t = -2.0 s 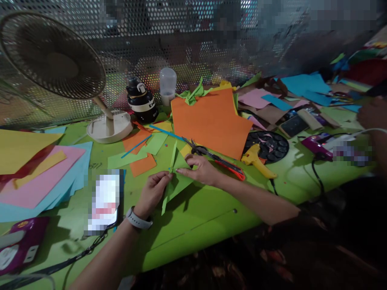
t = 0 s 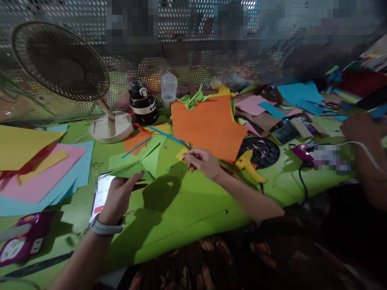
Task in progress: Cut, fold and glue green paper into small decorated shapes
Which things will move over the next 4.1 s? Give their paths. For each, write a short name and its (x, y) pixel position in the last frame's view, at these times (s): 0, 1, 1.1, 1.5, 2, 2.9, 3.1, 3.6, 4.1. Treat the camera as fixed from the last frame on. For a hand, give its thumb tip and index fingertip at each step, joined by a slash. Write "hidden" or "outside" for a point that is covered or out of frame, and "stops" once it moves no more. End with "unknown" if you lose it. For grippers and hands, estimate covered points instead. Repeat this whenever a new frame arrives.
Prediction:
black-handled scissors: (188, 147) (188, 147) (188, 147) (189, 148) (185, 148) (187, 148) (165, 166) (162, 184) (161, 182)
orange-red utility knife: (228, 172) (210, 157) (214, 154) (206, 158) stops
left hand: (143, 173)/(144, 177) (146, 175)/(147, 176) (146, 175)/(147, 176) (144, 175)/(145, 176) (143, 174)/(145, 178) (147, 173)/(149, 182) (142, 172)/(146, 176) (141, 172)/(143, 177) (145, 173)/(143, 190)
right hand: (184, 157)/(184, 161) (212, 163)/(210, 157) (214, 159)/(214, 153) (195, 157)/(197, 156) (193, 155)/(192, 157) (196, 161)/(197, 158) (182, 181)/(186, 178) (169, 205)/(179, 196) (168, 201)/(178, 194)

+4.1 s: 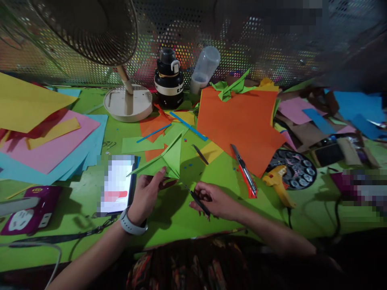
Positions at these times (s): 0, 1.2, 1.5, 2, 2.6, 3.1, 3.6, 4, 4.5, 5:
folded green paper shape: (166, 160) (168, 160) (168, 160) (168, 158) (171, 161) (173, 163) (175, 164) (175, 165) stops
left hand: (166, 170)/(161, 189) (168, 171)/(162, 188) (167, 171)/(157, 190) (167, 172)/(160, 188) (170, 175)/(156, 194) (171, 177)/(160, 195) (175, 178)/(166, 197) (176, 178)/(170, 196) (175, 178)/(174, 193) (163, 170)/(160, 158)
right hand: (189, 208)/(197, 201) (189, 207)/(200, 200) (189, 205)/(199, 200) (189, 204)/(198, 199) stops

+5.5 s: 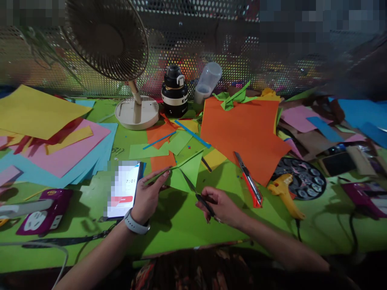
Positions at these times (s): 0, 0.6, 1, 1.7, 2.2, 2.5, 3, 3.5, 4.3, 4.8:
folded green paper shape: (182, 172) (183, 172) (182, 173) (182, 173) (183, 171) (183, 171) (183, 171) (179, 173) (196, 200) (198, 205)
black-handled scissors: (199, 197) (199, 197) (199, 197) (199, 197) (198, 196) (198, 196) (199, 196) (221, 189) (226, 166) (230, 165)
left hand: (168, 174)/(168, 168) (168, 174)/(168, 171) (167, 181)/(165, 170) (167, 175)/(168, 171) (169, 176)/(169, 171) (169, 177)/(169, 171) (169, 177)/(169, 171) (169, 175)/(167, 166) (182, 194)/(182, 189) (185, 196)/(187, 184)
right hand: (193, 207)/(203, 203) (194, 206)/(203, 204) (194, 207)/(203, 204) (194, 206)/(203, 204) (194, 205)/(203, 203) (193, 204)/(204, 204) (195, 205)/(203, 204) (218, 194)/(223, 193) (220, 177)/(216, 175) (204, 193)/(206, 193)

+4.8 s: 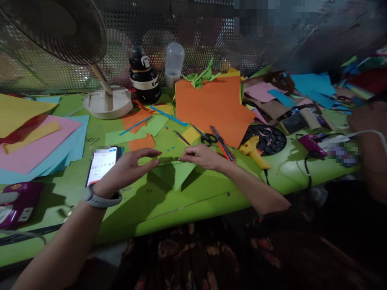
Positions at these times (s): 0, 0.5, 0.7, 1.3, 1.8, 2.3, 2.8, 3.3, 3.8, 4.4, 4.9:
left hand: (160, 162)/(163, 155) (165, 166)/(167, 164) (164, 167)/(166, 165) (163, 167)/(169, 162) (164, 166)/(169, 165) (165, 169)/(168, 165) (166, 169)/(170, 166) (168, 177)/(172, 169) (172, 178)/(173, 169) (173, 180)/(176, 171) (174, 181)/(176, 174)
right hand: (179, 159)/(183, 163) (189, 164)/(174, 155) (180, 173)/(180, 173) (182, 170)/(184, 172) (177, 168)/(181, 170) (182, 167)/(186, 169) (182, 164)/(186, 167) (181, 162)/(185, 165) (182, 162)/(185, 165) (181, 162)/(184, 164) (180, 161)/(182, 162)

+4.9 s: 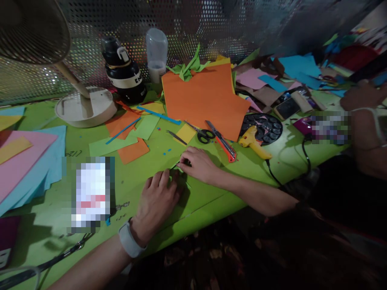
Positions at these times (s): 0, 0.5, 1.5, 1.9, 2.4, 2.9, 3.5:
folded green paper shape: (177, 170) (177, 170) (178, 168) (180, 167) (181, 165) (184, 165) (184, 166)
left hand: (175, 188)/(176, 179) (175, 189)/(177, 177) (180, 189)/(183, 177) (181, 190)/(181, 181) (180, 190)/(183, 179) (181, 191)/(183, 179) (193, 173)/(176, 189)
right hand: (179, 164)/(182, 164) (179, 164)/(181, 165) (179, 164)/(187, 159) (183, 165)/(187, 159) (185, 174)/(192, 170) (191, 169)/(198, 166) (189, 172)/(197, 168)

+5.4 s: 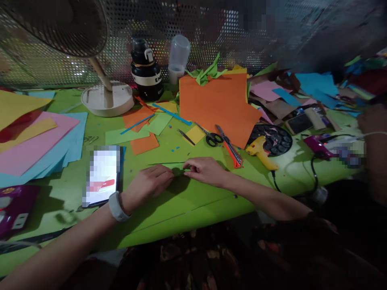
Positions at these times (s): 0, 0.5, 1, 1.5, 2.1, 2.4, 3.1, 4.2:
left hand: (172, 180)/(175, 179) (174, 172)/(175, 175) (170, 181)/(173, 175) (171, 173)/(172, 170) (169, 177)/(178, 171) (167, 176)/(175, 171) (166, 179)/(179, 172) (166, 178)/(179, 170)
right hand: (185, 174)/(184, 170) (184, 175)/(177, 169) (182, 175)/(180, 171) (182, 173)/(180, 169) (182, 172)/(181, 169) (183, 171)/(181, 168) (182, 171)/(180, 168) (184, 164)/(182, 162)

